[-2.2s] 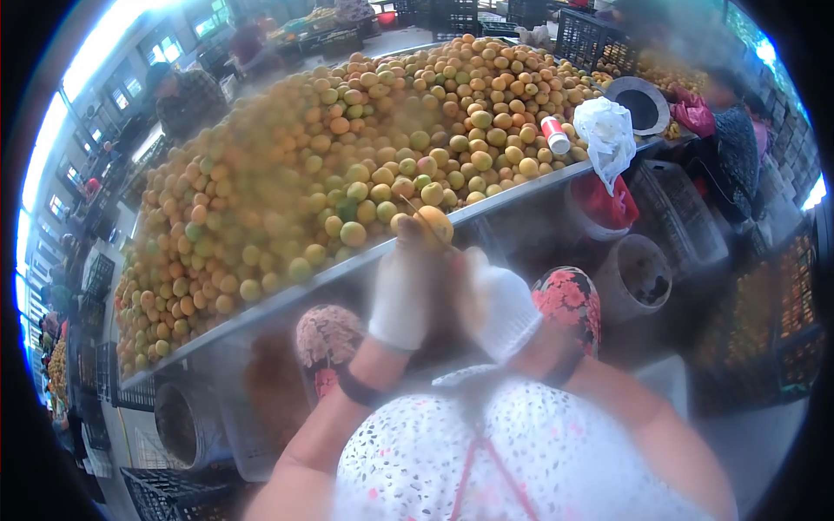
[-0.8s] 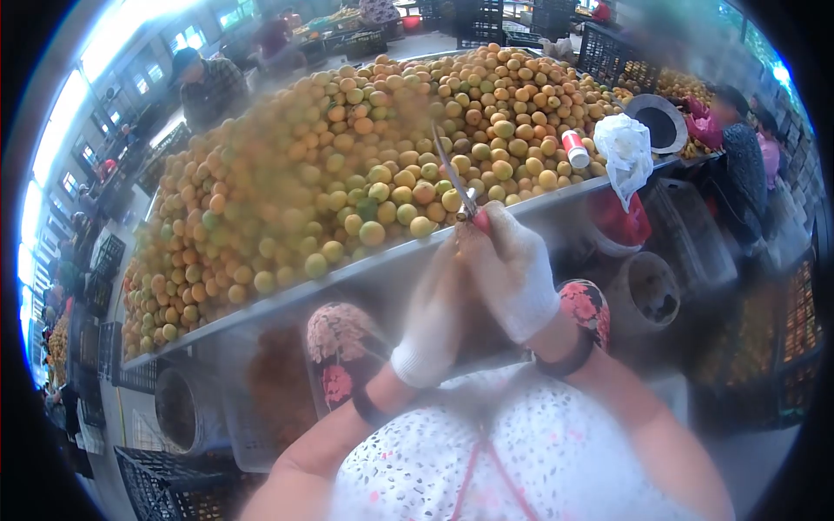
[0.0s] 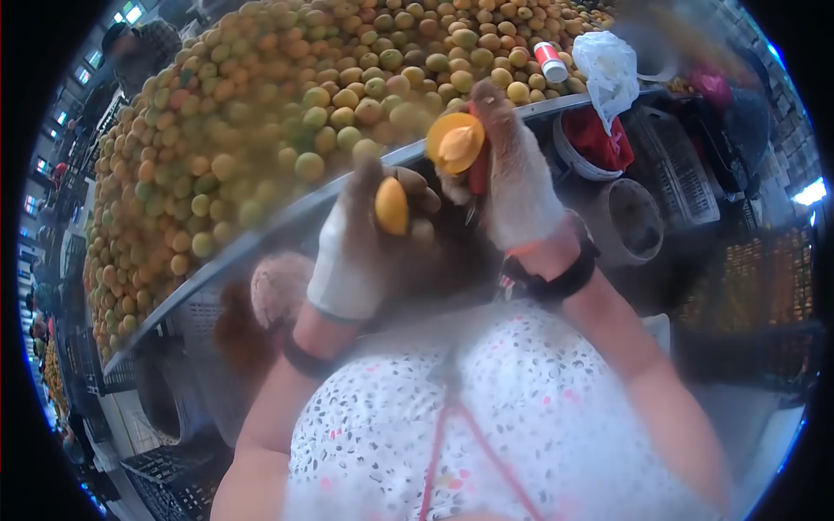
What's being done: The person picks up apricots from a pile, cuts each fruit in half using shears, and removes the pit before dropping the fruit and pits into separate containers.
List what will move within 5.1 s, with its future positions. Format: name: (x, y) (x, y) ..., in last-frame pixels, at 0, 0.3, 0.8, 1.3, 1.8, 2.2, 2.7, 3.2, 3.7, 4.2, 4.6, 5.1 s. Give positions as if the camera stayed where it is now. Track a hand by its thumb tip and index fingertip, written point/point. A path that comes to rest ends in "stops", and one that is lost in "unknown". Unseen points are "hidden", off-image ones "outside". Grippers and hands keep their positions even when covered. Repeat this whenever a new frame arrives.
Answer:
red-handled curved pitting knife: (478, 137) (469, 105) (418, 164) (390, 193) (422, 180) (426, 187) (434, 170) (389, 173) (382, 217) (368, 195) (379, 221) (379, 220)
yellow-orange apricot: (455, 142) (432, 187) (410, 226) (398, 256) (397, 266) hidden hidden hidden hidden hidden hidden hidden
yellow-green apricot: hidden hidden hidden hidden hidden hidden hidden (320, 189) (343, 222) (332, 215) (302, 200) (301, 195)
left hand: (364, 160)/(417, 180) (403, 165)/(438, 182) (401, 192)/(415, 199) (376, 200)/(414, 241) (382, 250)/(393, 267) (180, 280)/(173, 279) (226, 176)/(230, 150) (307, 202)/(326, 161) (354, 237)/(351, 188) (329, 231)/(345, 176) (270, 205)/(311, 152) (295, 212)/(317, 150)
right hand: (475, 103)/(451, 125) (453, 128)/(434, 139) (411, 190)/(412, 173) (392, 239)/(410, 212) (407, 210)/(410, 208) (428, 214)/(442, 203) (436, 194)/(435, 189) (395, 199)/(394, 207) (384, 255)/(388, 243) (391, 218)/(385, 269) (390, 250)/(382, 251) (390, 255)/(394, 251)

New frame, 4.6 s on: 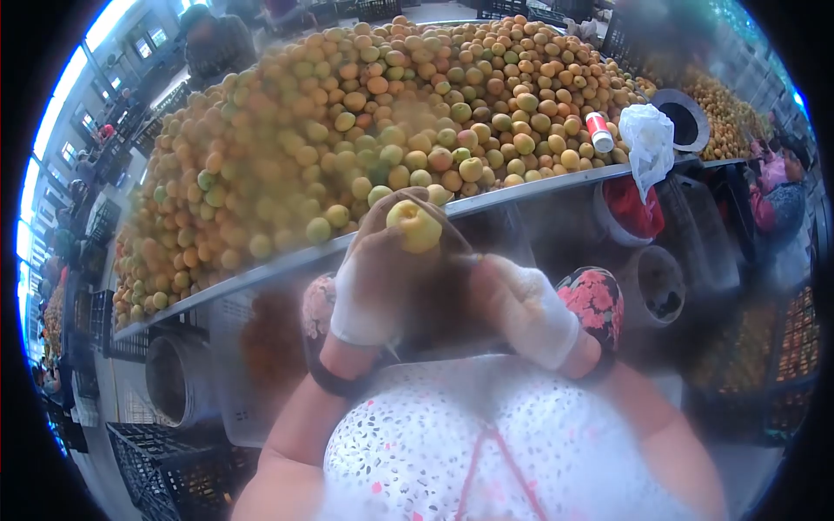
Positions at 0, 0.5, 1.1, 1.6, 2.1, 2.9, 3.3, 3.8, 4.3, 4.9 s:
red-handled curved pitting knife: (467, 257) (470, 255) (470, 249) (482, 243) (495, 235) (479, 233) (499, 232) (519, 195) (472, 186) (470, 238)
yellow-green apricot: (414, 227) (421, 222) (441, 216) (441, 201) (460, 193) (452, 198) (432, 207) (492, 232) (472, 226) (451, 220)
left hand: (395, 224)/(421, 189) (425, 234)/(432, 189) (409, 192)/(471, 192) (392, 181)/(476, 195) (430, 190)/(468, 195) (432, 186)/(473, 209) (418, 203)/(442, 208) (500, 243)/(495, 203) (449, 244)/(501, 222) (441, 215)/(465, 217)
right hand: (474, 281)/(464, 282) (476, 284)/(476, 282) (472, 274)/(474, 265) (477, 268)/(485, 255) (493, 257)/(492, 250) (473, 256)/(478, 248) (519, 235)/(508, 233) (499, 205)/(497, 211) (467, 211)/(480, 209) (467, 248)/(479, 224)

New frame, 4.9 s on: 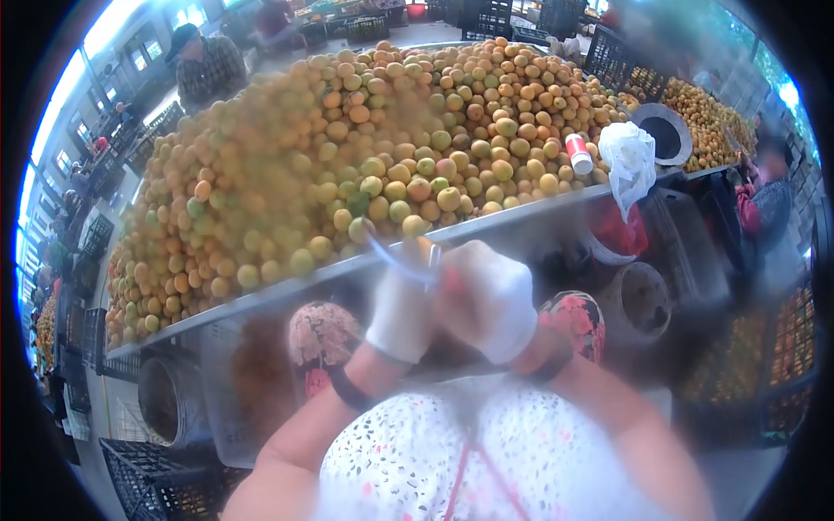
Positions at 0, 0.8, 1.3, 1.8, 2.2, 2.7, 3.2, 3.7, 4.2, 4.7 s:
red-handled curved pitting knife: (437, 276) (593, 258) (585, 271) (551, 261) (557, 262) (565, 271) (545, 272) (549, 273) (563, 251) (544, 267)
yellow-green apricot: (420, 258) (443, 275) (444, 278) (450, 286) (454, 279) (450, 274) (451, 272) (455, 268) (467, 288) (474, 300)
left hand: (411, 253)/(435, 253) (411, 251)/(458, 267) (431, 261)/(454, 249) (433, 257)/(473, 258) (429, 253)/(469, 257) (436, 262)/(458, 246) (430, 260)/(465, 259) (435, 249)/(458, 259) (477, 305)/(477, 258) (493, 315)/(499, 285)
right hand: (434, 286)/(445, 263) (523, 239)/(515, 247) (520, 234)/(498, 277) (521, 231)/(516, 266) (521, 234)/(513, 264) (522, 241)/(501, 267) (553, 241)/(539, 268) (531, 257)/(525, 279) (536, 230)/(529, 263) (498, 256)/(493, 282)

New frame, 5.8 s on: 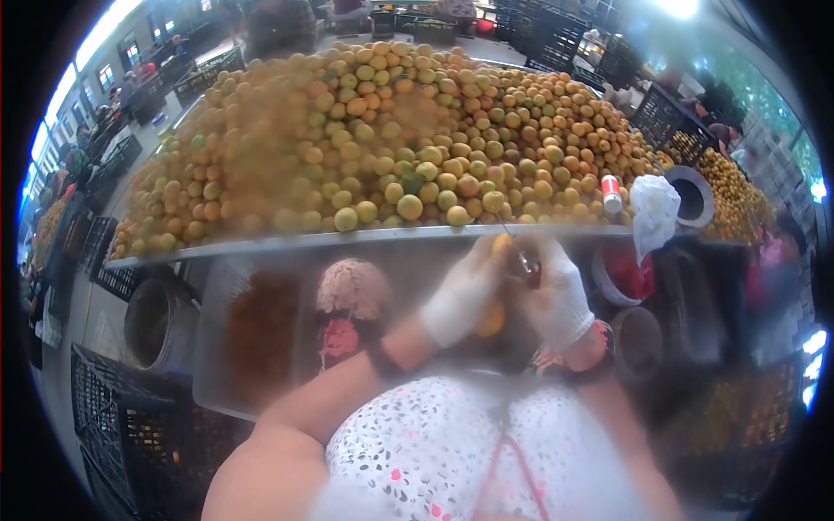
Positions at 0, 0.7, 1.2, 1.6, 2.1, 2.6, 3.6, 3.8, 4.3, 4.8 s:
red-handled curved pitting knife: (526, 264) (501, 265) (497, 278) (506, 298) (484, 290) (500, 280) (484, 226) (487, 215) (525, 245) (530, 258)
yellow-green apricot: (499, 257) (478, 255) (466, 318) (477, 275) (461, 264) (249, 289) hidden hidden hidden hidden
orange apricot: hidden hidden hidden hidden hidden hidden (315, 143) (404, 180) (492, 231) (504, 243)
left hand: (504, 247)/(517, 248) (485, 247)/(499, 236) (475, 258)/(501, 255) (459, 248)/(476, 258) (455, 250)/(471, 255) (251, 259)/(243, 261) (301, 133)/(309, 132) (385, 172)/(407, 165) (488, 217)/(498, 222) (515, 253)/(511, 227)
right hand: (502, 278)/(515, 245) (469, 274)/(484, 245) (476, 284)/(484, 262) (486, 297)/(498, 291) (467, 285)/(470, 258) (498, 301)/(506, 286) (485, 237)/(481, 232) (486, 229)/(479, 230) (519, 264)/(519, 256) (522, 276)/(527, 274)

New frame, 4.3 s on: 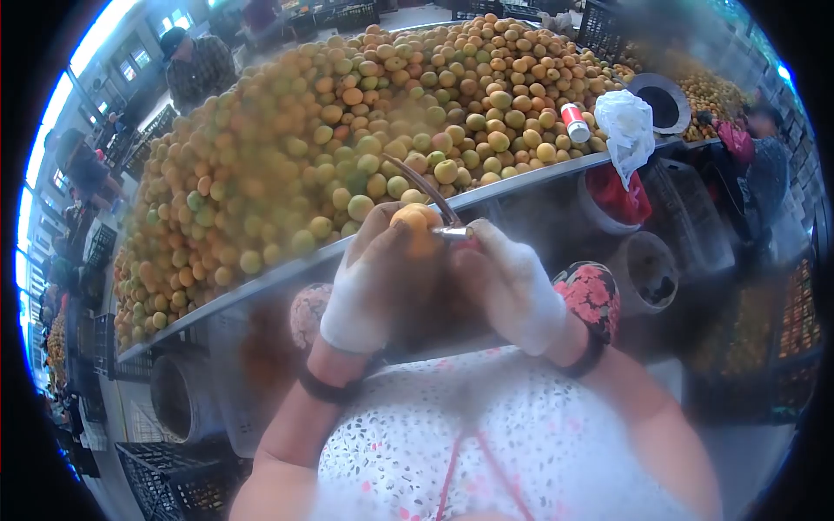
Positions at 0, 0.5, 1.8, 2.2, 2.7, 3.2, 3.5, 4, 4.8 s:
red-handled curved pitting knife: (457, 232) (470, 244) (470, 239) (478, 231) (483, 240) (483, 242) (485, 241) (524, 203) (478, 242)
orange apricot: (414, 228) (432, 237) (423, 209) (445, 192) (451, 202) (455, 201) (453, 208) (501, 243) hidden
left hand: (398, 218)/(424, 211) (445, 247)/(439, 214) (438, 220)/(443, 179) (477, 199)/(454, 173) (468, 204)/(471, 196) (444, 209)/(468, 199) (428, 195)/(475, 209) (511, 269)/(495, 217) (456, 239)/(489, 245)
right hand: (455, 257)/(456, 246) (464, 270)/(474, 261) (467, 277)/(473, 260) (474, 264)/(484, 243) (481, 271)/(496, 259) (477, 268)/(487, 252) (479, 266)/(486, 234) (512, 233)/(516, 221) (468, 270)/(497, 257)

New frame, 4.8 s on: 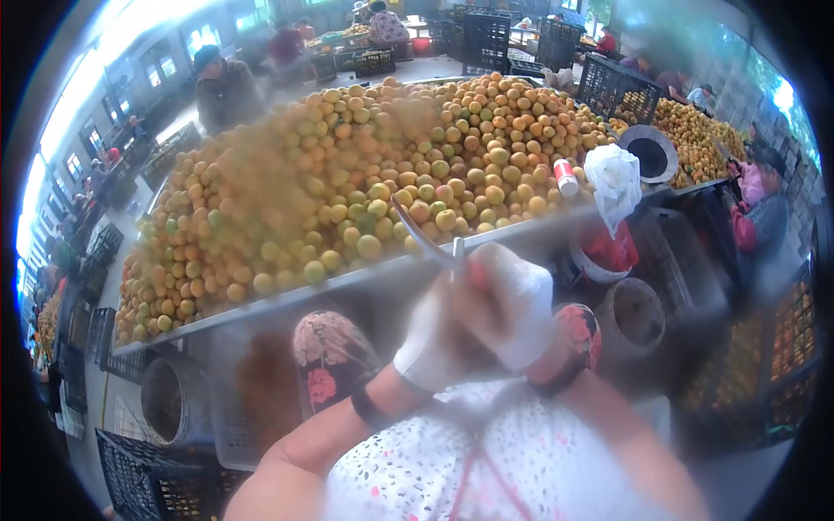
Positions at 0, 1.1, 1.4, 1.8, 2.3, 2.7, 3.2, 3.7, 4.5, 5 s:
red-handled curved pitting knife: (463, 266) (487, 246) (486, 246) (491, 259) (523, 241) (614, 251) (581, 288) (571, 273) (552, 271) (562, 272)
left hand: (448, 268)/(476, 276) (477, 314)/(477, 287) (475, 302)/(476, 278) (457, 282)/(488, 286) (466, 286)/(495, 270) (451, 290)/(464, 253) (482, 311)/(478, 267) (478, 322)/(488, 280) (467, 306)/(482, 280) (504, 492)/(543, 450)
right hand: (454, 285)/(477, 278) (483, 260)/(470, 274) (483, 259)/(473, 270) (473, 277)/(484, 267) (503, 258)/(514, 260) (584, 241)/(564, 245) (525, 261)/(511, 288) (532, 253)/(524, 298) (550, 240)/(535, 253) (559, 241)/(548, 259)

